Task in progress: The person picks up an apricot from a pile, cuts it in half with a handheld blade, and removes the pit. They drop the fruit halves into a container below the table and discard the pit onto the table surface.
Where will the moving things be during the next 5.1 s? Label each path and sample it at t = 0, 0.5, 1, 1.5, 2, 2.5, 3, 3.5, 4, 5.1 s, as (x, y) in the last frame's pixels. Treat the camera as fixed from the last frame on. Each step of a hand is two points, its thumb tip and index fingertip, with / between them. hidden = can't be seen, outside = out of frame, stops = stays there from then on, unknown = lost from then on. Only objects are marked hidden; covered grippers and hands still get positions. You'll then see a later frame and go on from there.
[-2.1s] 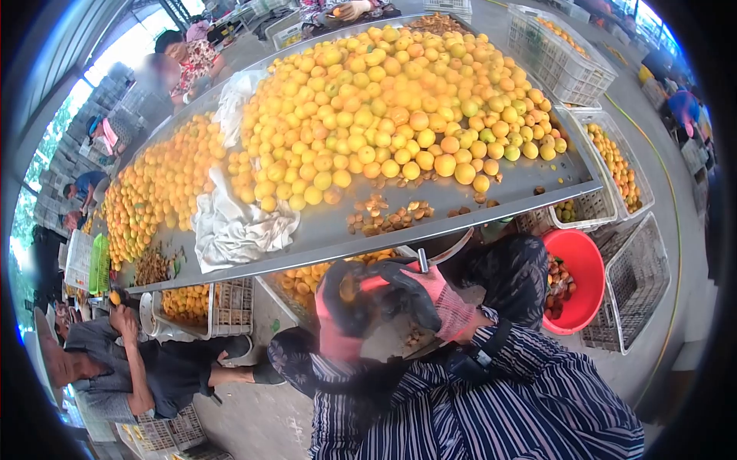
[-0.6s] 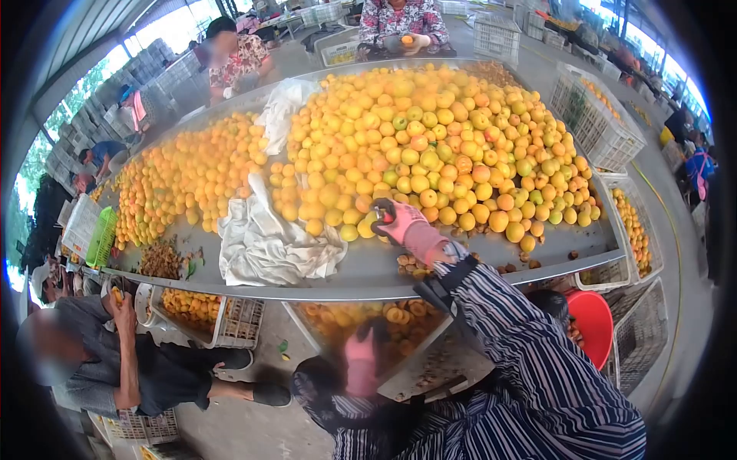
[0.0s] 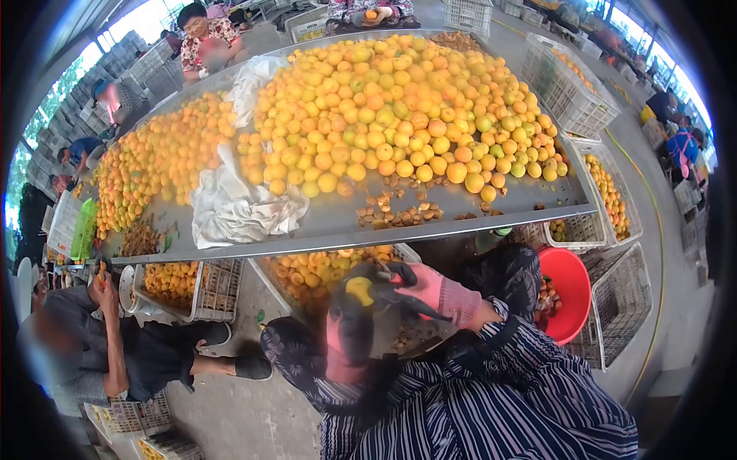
curved knife with red handle: (391, 276) (399, 333) (391, 334) (389, 324) (382, 323) (383, 315) (374, 318) (378, 328) hidden (346, 278)
greenish-yellow apricot: (359, 291) (368, 327) (368, 329) (356, 313) (344, 306) (355, 302) (344, 303) (336, 305) hidden hidden
left hand: (359, 296)/(361, 270) (355, 337)/(369, 297) (366, 335)/(373, 301) (340, 320)/(355, 286) (324, 299)/(352, 279) (353, 302)/(357, 281) (323, 293)/(351, 285) (312, 302)/(340, 286) (360, 298)/(355, 282) (368, 314)/(356, 296)
right hand: (386, 298)/(377, 280) (400, 357)/(391, 333) (389, 354)/(392, 333) (404, 343)/(391, 317) (405, 346)/(395, 324) (396, 331)/(388, 312) (383, 340)/(377, 316) (371, 334)/(360, 331) (366, 297)/(368, 275) (353, 292)/(361, 280)

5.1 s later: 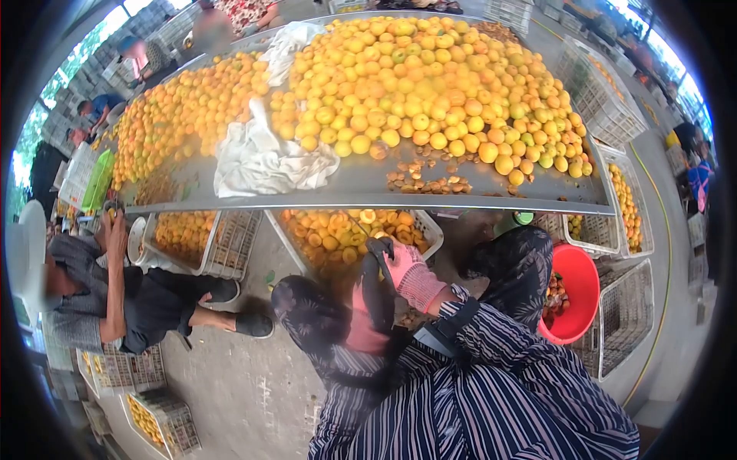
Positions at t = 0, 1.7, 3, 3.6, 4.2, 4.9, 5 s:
curved knife with red handle: (371, 238) (477, 228) (479, 171) (491, 148) (618, 219) (593, 187) (552, 169)
greenish-yellow apricot: hidden (408, 253) (406, 216) hidden hidden hidden hidden
left hand: (391, 274)/(381, 254) (418, 235)/(416, 223) (403, 190)/(417, 209) (368, 159)/(356, 155) (376, 155)/(353, 145) (551, 260)/(552, 234) (532, 250)/(533, 229)
right hand: (377, 252)/(386, 242) (450, 242)/(439, 227) (457, 172)/(455, 159) (478, 157)/(482, 143) (601, 206)/(604, 195) (591, 195)/(597, 185) (558, 181)/(561, 172)

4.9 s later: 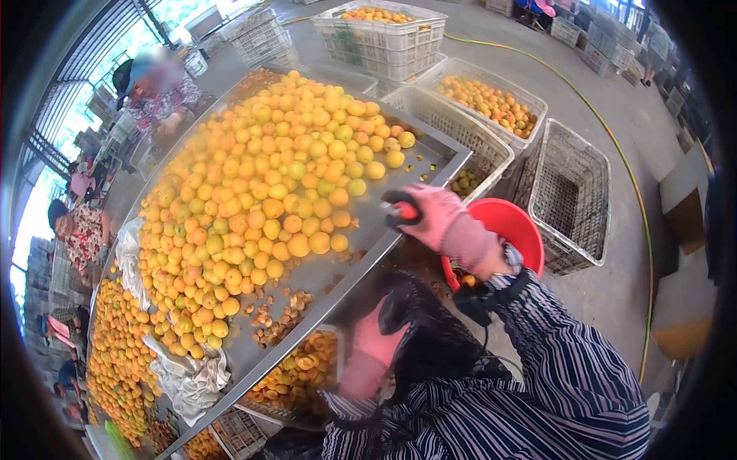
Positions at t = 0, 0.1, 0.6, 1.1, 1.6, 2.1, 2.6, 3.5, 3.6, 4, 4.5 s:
curved knife with red handle: (394, 209) (344, 227) (304, 254) (294, 376) (283, 435) (296, 439) (293, 447) (299, 444) (298, 447) (296, 437) (298, 433)
yellow-orange apricot: (339, 243) (339, 243) (306, 296) (277, 401) (291, 434) (296, 438) (283, 445) (274, 445) (268, 446) (267, 436) (277, 428)
left hand: (411, 322)/(394, 291) (383, 331)/(372, 306) (300, 348)/(282, 327) (276, 416)/(259, 393) (285, 451)/(274, 430) (288, 455)/(282, 430) outside/(263, 437) outside/(261, 433) (244, 459)/(252, 434) (251, 452)/(250, 429) (254, 444)/(267, 420)
right hand: (398, 221)/(398, 198) (358, 233)/(357, 217) (313, 287)/(307, 277) (300, 390)/(298, 374) (313, 442)/(285, 426) (323, 447)/(298, 435) (317, 455)/(301, 446) (331, 446)/(306, 437) (327, 450)/(301, 442) (321, 445)/(305, 431) (323, 440)/(307, 424)

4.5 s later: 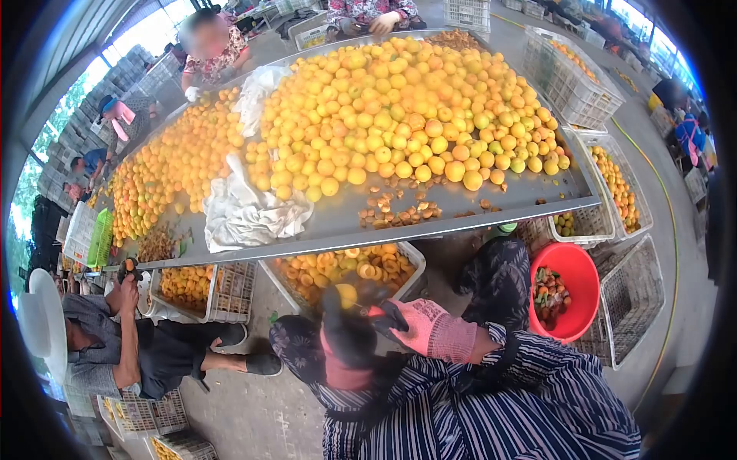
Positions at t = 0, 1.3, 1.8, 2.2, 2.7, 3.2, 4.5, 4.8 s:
curved knife with red handle: (370, 310) (326, 287) (351, 263) (401, 278) (415, 278) hidden (467, 179) (467, 193)
yellow-orange apricot: (346, 296) (326, 323) (311, 329) (341, 326) (341, 316) hidden hidden hidden
yellow apricot: (472, 181) (472, 181) (472, 181) (472, 181) (472, 181) (472, 181) (477, 164) (432, 202)
left hand: (324, 292)/(353, 277) (315, 316)/(336, 306) (294, 328)/(312, 311) (333, 317)/(354, 303) (347, 307)/(347, 295) (401, 258)/(378, 230) (349, 285)/(347, 280) (388, 261)/(390, 247)
right hand: (392, 330)/(384, 307) (333, 313)/(328, 308) (348, 278)/(346, 263) (378, 296)/(361, 277) (393, 298)/(382, 284) (397, 268)/(388, 238) (471, 188)/(478, 169) (454, 220)/(449, 188)

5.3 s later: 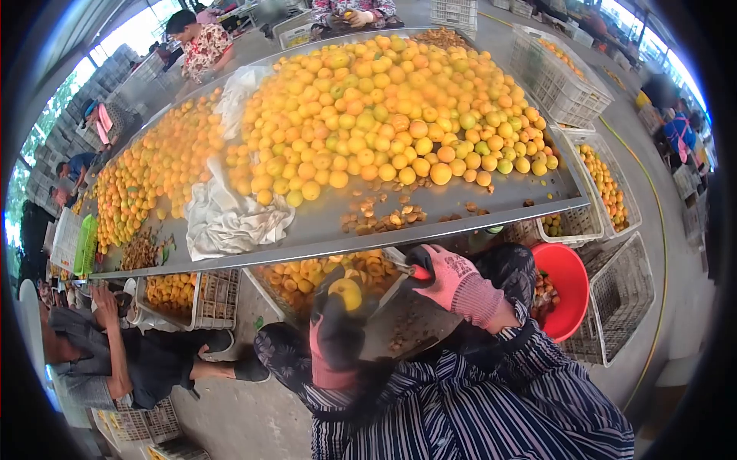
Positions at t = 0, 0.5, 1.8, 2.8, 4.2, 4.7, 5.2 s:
curved knife with red handle: (409, 268) (369, 320) (352, 337) (344, 331) (331, 290) (363, 253) (340, 259)
yellow apricot: (344, 294) (349, 326) (314, 329) (314, 318) (313, 326) (358, 301) (313, 328)
left hand: (333, 296)/(343, 273) (346, 337)/(345, 300) (307, 343)/(306, 315) (289, 320)/(309, 295) (292, 315)/(327, 306) (339, 311)/(343, 292) (313, 325)/(317, 305)
right hand: (410, 287)/(410, 252) (400, 339)/(372, 308) (380, 357)/(354, 334) (357, 352)/(354, 328) (347, 326)/(345, 291) (360, 279)/(352, 263) (352, 270)/(349, 249)

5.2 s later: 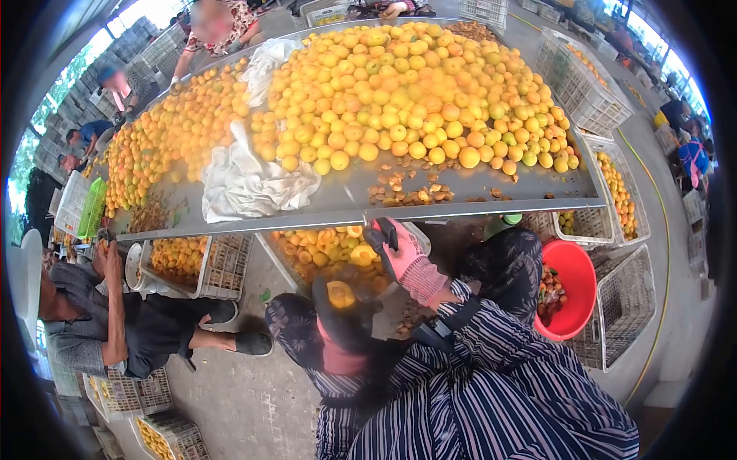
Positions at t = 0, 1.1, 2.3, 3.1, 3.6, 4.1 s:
curved knife with red handle: (371, 227) (460, 216) (415, 164) (414, 222) (436, 241) (396, 306)
yellow apricot: (340, 294) (383, 266) (372, 187) hidden hidden hidden
red-blushed orange apricot: (469, 158) (469, 158) (469, 158) (408, 215) (363, 281) (355, 296)
left hand: (342, 290)/(345, 270) (398, 271)/(390, 234) (369, 173)/(370, 173) (404, 231)/(407, 216) (350, 290)/(359, 253) (333, 310)/(350, 266)
right hand: (381, 239)/(380, 217) (439, 243)/(420, 235) (423, 175)/(423, 154) (423, 238)/(436, 188) (458, 270)/(445, 229) (424, 330)/(402, 303)

